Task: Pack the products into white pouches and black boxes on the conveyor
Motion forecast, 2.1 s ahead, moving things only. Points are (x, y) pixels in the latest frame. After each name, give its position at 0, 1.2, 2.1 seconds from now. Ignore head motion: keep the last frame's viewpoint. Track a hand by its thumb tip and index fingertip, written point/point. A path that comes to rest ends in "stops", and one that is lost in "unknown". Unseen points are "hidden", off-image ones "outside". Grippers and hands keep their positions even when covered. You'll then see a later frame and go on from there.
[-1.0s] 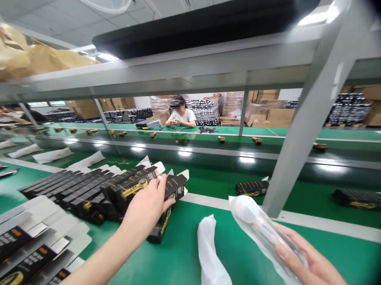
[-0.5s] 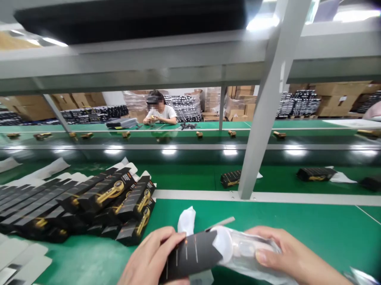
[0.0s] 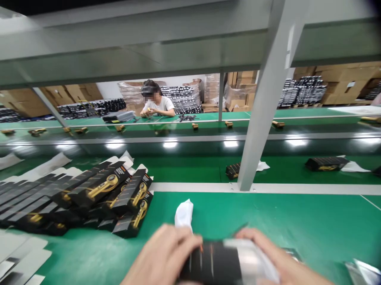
black and gold product box: (210, 264) (196, 170) (196, 170)
white pouched product with clear plastic tray: (256, 263) (216, 165) (216, 165)
product in white pouch: (184, 217) (169, 239) (206, 242)
clear plastic tray: (291, 256) (281, 258) (259, 242)
left hand: (195, 270)/(199, 237) (177, 219)/(179, 211) (210, 225)/(212, 233)
right hand: (251, 255)/(238, 231) (280, 284)/(272, 269) (272, 264)/(269, 268)

